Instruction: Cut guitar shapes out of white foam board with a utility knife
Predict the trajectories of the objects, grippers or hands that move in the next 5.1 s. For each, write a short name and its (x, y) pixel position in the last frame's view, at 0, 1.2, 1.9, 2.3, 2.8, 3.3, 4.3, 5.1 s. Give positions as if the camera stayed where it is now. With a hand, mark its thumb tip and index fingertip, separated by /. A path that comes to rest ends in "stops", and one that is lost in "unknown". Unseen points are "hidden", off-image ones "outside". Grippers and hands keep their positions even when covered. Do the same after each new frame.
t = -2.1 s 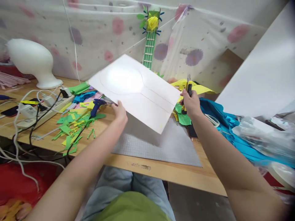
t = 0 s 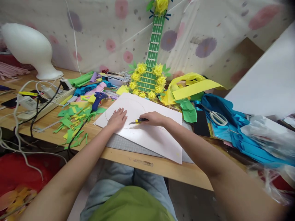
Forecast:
yellow and black utility knife: (141, 120) (136, 122) (140, 121) (141, 121) (142, 121) (146, 119) (151, 119) (152, 114)
right hand: (142, 123)/(140, 121) (138, 125)/(137, 123) (141, 123)/(141, 121) (142, 122)/(142, 120) (144, 122)/(144, 120) (147, 121)/(147, 119) (153, 121)/(154, 119) (153, 116)/(154, 115)

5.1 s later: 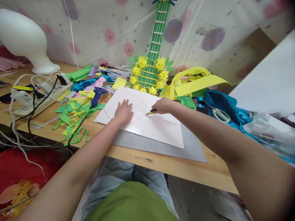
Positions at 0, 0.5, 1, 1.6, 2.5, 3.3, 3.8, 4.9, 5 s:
yellow and black utility knife: (153, 111) (158, 114) (157, 113) (157, 114) (162, 117) (167, 117) (175, 119) (192, 125) (195, 125)
left hand: (134, 113)/(132, 105) (141, 114)/(141, 108) stops
right hand: (154, 113)/(155, 111) (156, 115)/(157, 113) (156, 114)/(157, 112) (157, 115)/(159, 114) (158, 119)/(162, 118) (164, 119)/(166, 118) (168, 121)/(170, 119) (184, 126)/(185, 124) (186, 126)/(187, 124)

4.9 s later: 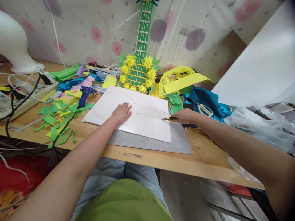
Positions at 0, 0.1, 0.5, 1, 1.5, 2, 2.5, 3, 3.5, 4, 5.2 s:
white foam board with guitar outline: (131, 112) (131, 112) (131, 112) (131, 112) (127, 111) (127, 108) (143, 71) (134, 62) (135, 62) (129, 66) (139, 86)
yellow and black utility knife: (172, 118) (175, 119) (180, 120) (173, 122) (172, 127) stops
right hand: (172, 122)/(173, 120) (174, 122)/(175, 120) (181, 123)/(181, 121) (170, 123)/(172, 116) (159, 109)/(164, 105) (165, 101)/(165, 103) (184, 95)/(184, 96) (166, 101)/(167, 104) (165, 101)/(166, 103) (160, 104)/(162, 101) (162, 95)/(166, 95)

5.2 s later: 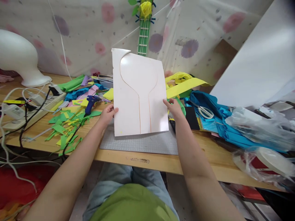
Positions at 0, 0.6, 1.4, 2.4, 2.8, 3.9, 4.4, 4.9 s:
white foam board with guitar outline: (143, 93) (144, 100) (147, 101) (180, 79) (162, 102) (169, 90) (157, 97) (147, 109)
curved white foam board offcut: hidden hidden (120, 106) (111, 94) (106, 99) (107, 82) (108, 89) (102, 90)
left hand: (121, 109)/(118, 109) (125, 111)/(121, 108) (123, 110)/(121, 106) (111, 100)/(107, 95) (108, 103)/(104, 100) (108, 84)/(111, 81) (124, 96)/(121, 90) (137, 111)/(134, 114)
right hand: (164, 101)/(168, 100) (160, 101)/(165, 98) (160, 104)/(163, 102) (191, 93)/(196, 90) (173, 104)/(176, 101) (179, 102)/(183, 99) (169, 102)/(172, 99) (159, 107)/(160, 103)

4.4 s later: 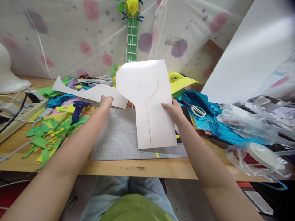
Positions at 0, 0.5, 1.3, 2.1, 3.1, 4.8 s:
white foam board with guitar outline: (150, 99) (140, 113) (136, 118) (129, 124) (108, 130) (115, 120)
curved white foam board offcut: (94, 93) (84, 98) stops
yellow and black utility knife: (178, 137) hidden hidden hidden (171, 132) (144, 114)
left hand: (115, 99)/(111, 94) (129, 116)/(126, 119) (121, 126)/(118, 130) (141, 133)/(142, 112) (117, 108)/(104, 106) (129, 111)/(125, 99)
right hand: (162, 104)/(165, 100) (152, 110)/(153, 105) (149, 108)/(148, 106) (138, 110)/(144, 109) (160, 125)/(165, 120) (135, 113)/(137, 108)

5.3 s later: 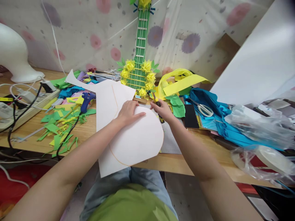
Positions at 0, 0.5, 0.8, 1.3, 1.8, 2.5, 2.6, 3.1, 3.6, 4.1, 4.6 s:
white foam board with guitar outline: (125, 129) (124, 118) (127, 133) (139, 138) (135, 138) stops
yellow and black utility knife: (158, 109) (168, 115) (160, 122) (166, 116) (147, 111) (143, 114) (143, 113) (149, 112) (155, 112) (151, 113) (163, 113)
left hand: (145, 112)/(140, 106) (147, 106)/(143, 98) (144, 119)/(141, 111) (142, 121)/(137, 113) (141, 124)/(129, 112) (137, 120)/(128, 110) unknown
right hand: (150, 104)/(152, 105) (158, 110)/(158, 110) (154, 126)/(156, 125) (160, 120)/(159, 119) (147, 115)/(147, 114) (142, 116)/(142, 115) (143, 116)/(142, 115) (149, 115)/(147, 114) (155, 114)/(152, 112) (151, 115)/(148, 114) (163, 114)/(160, 113)

